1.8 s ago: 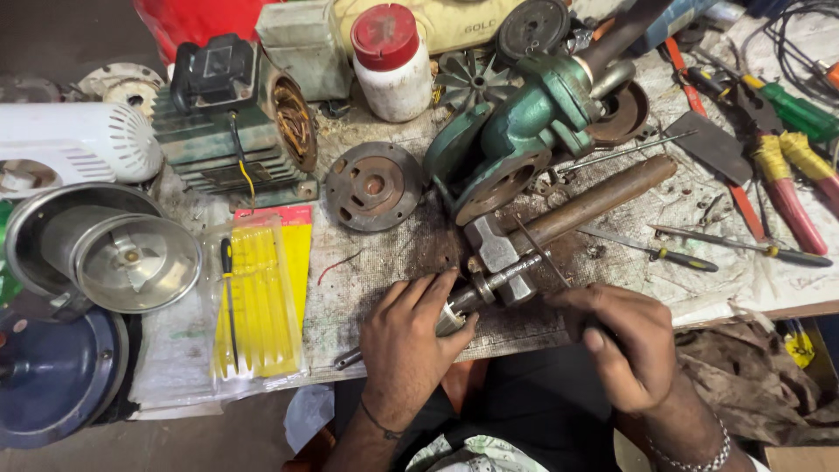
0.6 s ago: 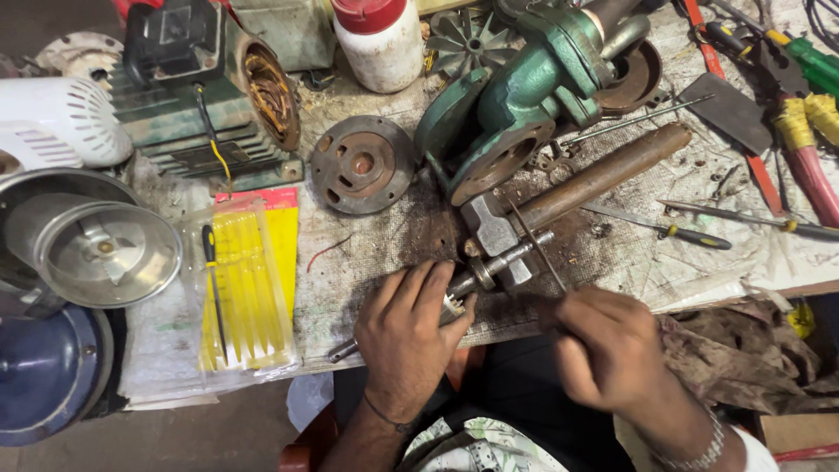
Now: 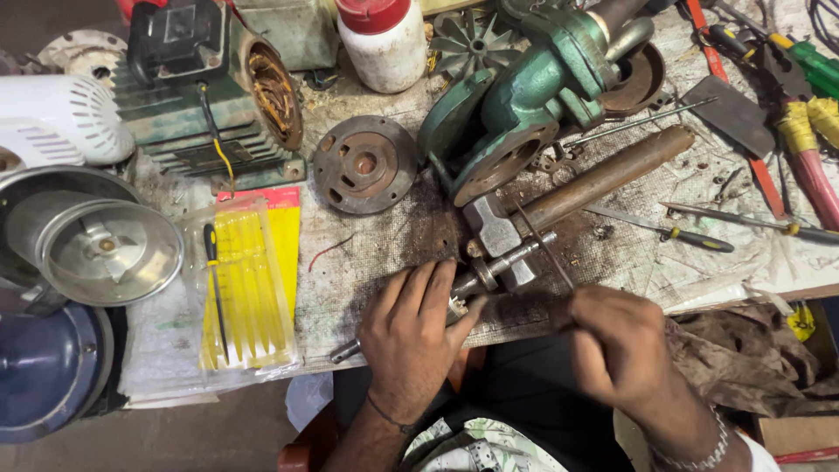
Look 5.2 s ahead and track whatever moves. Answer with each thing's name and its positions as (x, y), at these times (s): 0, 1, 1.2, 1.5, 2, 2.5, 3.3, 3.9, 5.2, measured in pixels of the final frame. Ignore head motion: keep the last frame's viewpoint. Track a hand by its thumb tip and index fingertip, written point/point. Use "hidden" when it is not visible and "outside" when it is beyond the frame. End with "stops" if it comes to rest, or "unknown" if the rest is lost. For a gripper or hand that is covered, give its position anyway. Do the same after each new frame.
thin metal needle file: (554, 261) (549, 239) (537, 244) (525, 243) (524, 254) (527, 267) (527, 272) (523, 276) (509, 252)
motor rotor with steel shaft: (452, 299) (444, 294) (442, 291) (442, 292) (440, 292) (439, 292) stops
left hand: (482, 302)/(446, 261) (471, 303)/(447, 259) (469, 298)/(438, 248) (464, 297)/(437, 258) (463, 296)/(437, 259) stops
right hand: (582, 328)/(563, 316) (579, 305)/(555, 297) (569, 319)/(550, 313) (557, 313)/(540, 313) (555, 318)/(543, 324) (555, 324)/(540, 328) (553, 325)/(543, 332) (549, 327)/(539, 335) (548, 316)/(544, 327)

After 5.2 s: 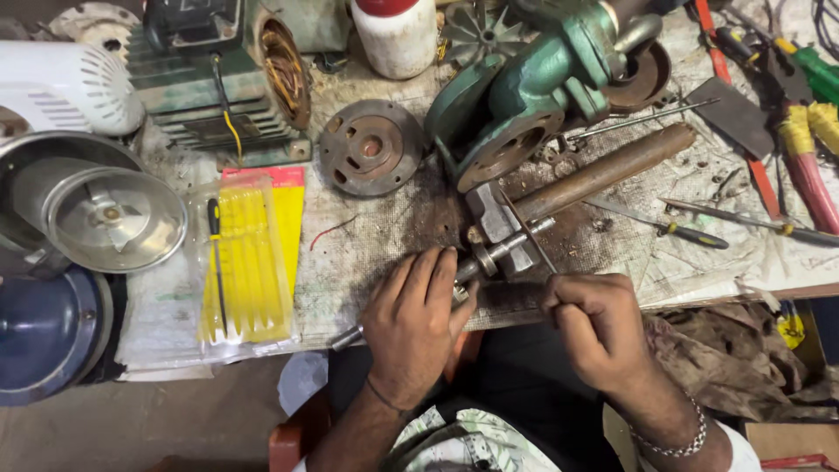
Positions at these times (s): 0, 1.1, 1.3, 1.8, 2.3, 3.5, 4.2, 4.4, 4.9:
thin metal needle file: (534, 241) (550, 265) (536, 246) (545, 262) (545, 271) (542, 280) (530, 264) (542, 285) (537, 281)
motor rotor with steel shaft: (454, 285) (445, 286) (444, 289) (443, 293) (441, 298) (436, 304) (438, 308) stops
left hand: (476, 286)/(452, 250) (462, 301)/(436, 249) (462, 301)/(438, 250) (461, 306)/(433, 256) (460, 311)/(433, 260) (445, 323)/(437, 278) (443, 329)/(437, 284) (442, 330)/(436, 287) (439, 332)/(434, 291)
right hand: (574, 311)/(568, 322) (576, 321)/(568, 330) (565, 310)/(560, 319) (573, 325)/(562, 332) (574, 337)/(568, 344) (568, 339)/(561, 348) (561, 338)/(559, 347) (566, 347)/(563, 358) (562, 358)/(554, 362)

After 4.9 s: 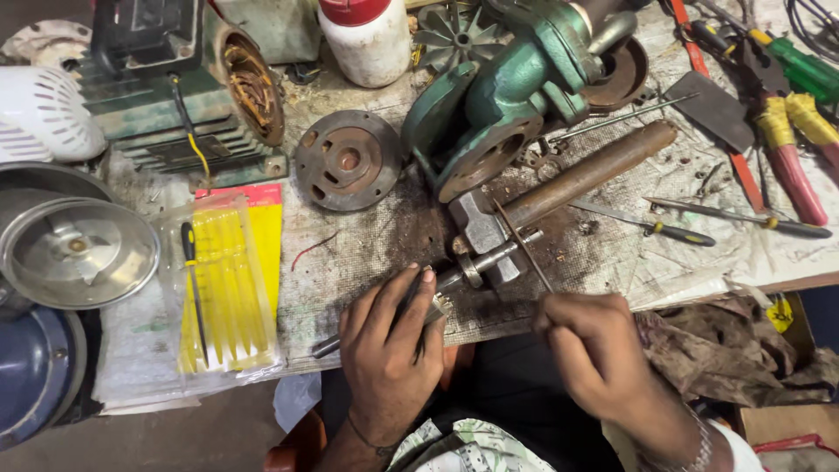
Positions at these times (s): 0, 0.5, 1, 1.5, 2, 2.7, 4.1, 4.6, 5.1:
thin metal needle file: (531, 258) (519, 250) (532, 268) (523, 253) (533, 274) (516, 248) (536, 291) stops
left hand: (437, 315)/(430, 274) (436, 321)/(427, 275) (437, 320)/(428, 274) (436, 327)/(423, 267) (436, 332)/(421, 273) (436, 328)/(422, 269) stops
right hand: (561, 332)/(553, 337) (557, 325)/(554, 337) (560, 329)/(555, 340) (557, 329)/(555, 340) (567, 346)/(560, 358) (544, 305)/(535, 321) (564, 355)/(562, 370) stops

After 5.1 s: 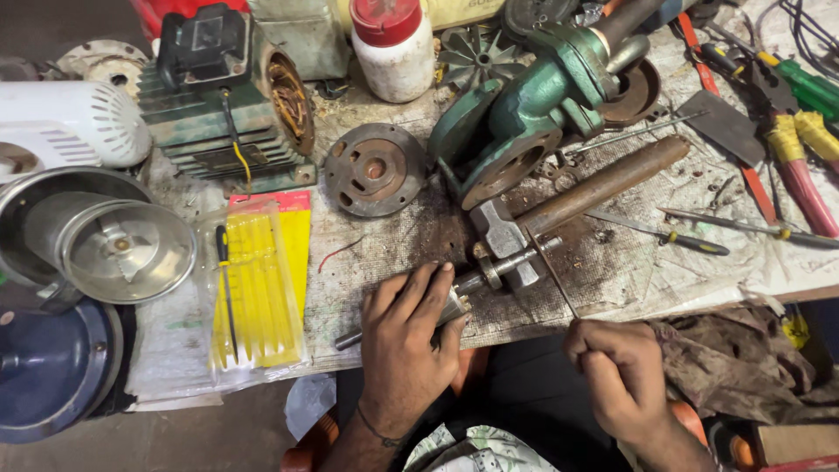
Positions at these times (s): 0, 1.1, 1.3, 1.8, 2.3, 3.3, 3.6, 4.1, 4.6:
thin metal needle file: (560, 288) (537, 252) (540, 257) (533, 254) (534, 267) (541, 279) (532, 259) (536, 263) (549, 279)
right hand: (587, 350)/(588, 366) (569, 315)/(565, 331) (567, 316)/(565, 333) (560, 313)/(559, 329) (562, 331)/(564, 344) (573, 350)/(570, 365) (562, 322)/(555, 333) (554, 339)/(534, 314) (577, 351)/(558, 316)

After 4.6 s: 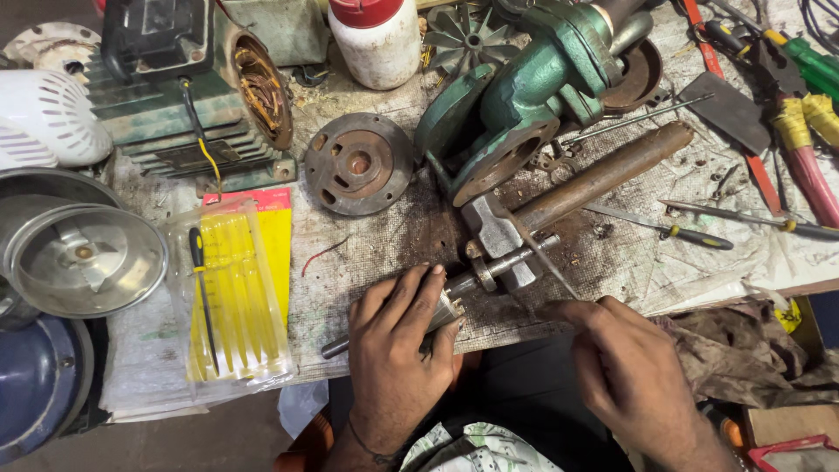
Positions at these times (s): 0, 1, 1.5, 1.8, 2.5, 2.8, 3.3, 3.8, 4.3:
thin metal needle file: (553, 269) (547, 251) (544, 251) (539, 249) (539, 246) (547, 248) (545, 256) (549, 263) (535, 241)
right hand: (583, 342)/(563, 308) (583, 333)/(554, 281) (576, 336)/(556, 285) (579, 322)/(552, 273) (577, 316)/(544, 281) (588, 315)/(567, 292) (588, 328)/(567, 321) (590, 326)/(568, 321) (577, 310)/(558, 307)

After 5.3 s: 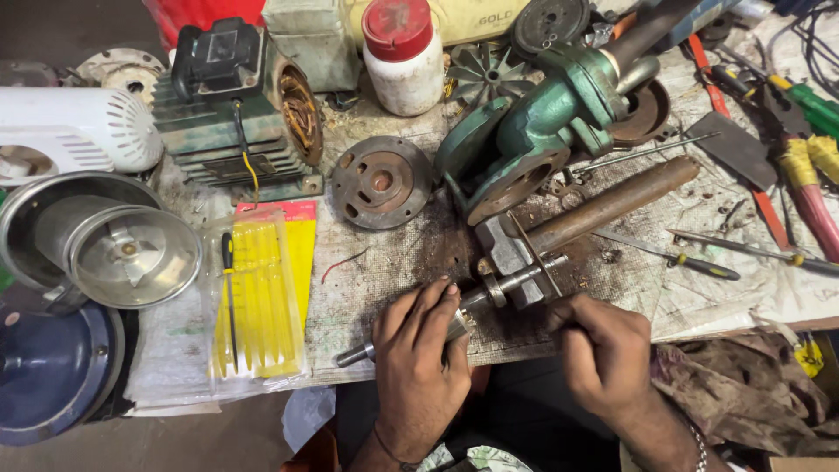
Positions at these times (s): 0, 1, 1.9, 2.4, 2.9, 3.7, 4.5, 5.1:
thin metal needle file: (544, 269) (546, 278) (553, 290) (556, 298) (557, 297) (531, 265) (544, 288) (538, 262)
left hand: (462, 339)/(454, 293) (459, 334)/(452, 291) (465, 329)/(443, 279) (458, 324)/(449, 266) (458, 322)/(453, 267) (476, 327)/(455, 283) (467, 318)/(459, 286) (459, 318)/(459, 288)
right hand: (580, 329)/(561, 328) (577, 332)/(562, 333) (584, 345)/(568, 341) (586, 350)/(567, 349) (588, 347)/(569, 348) (560, 314)/(544, 313) (578, 346)/(561, 347) (571, 320)/(554, 321)

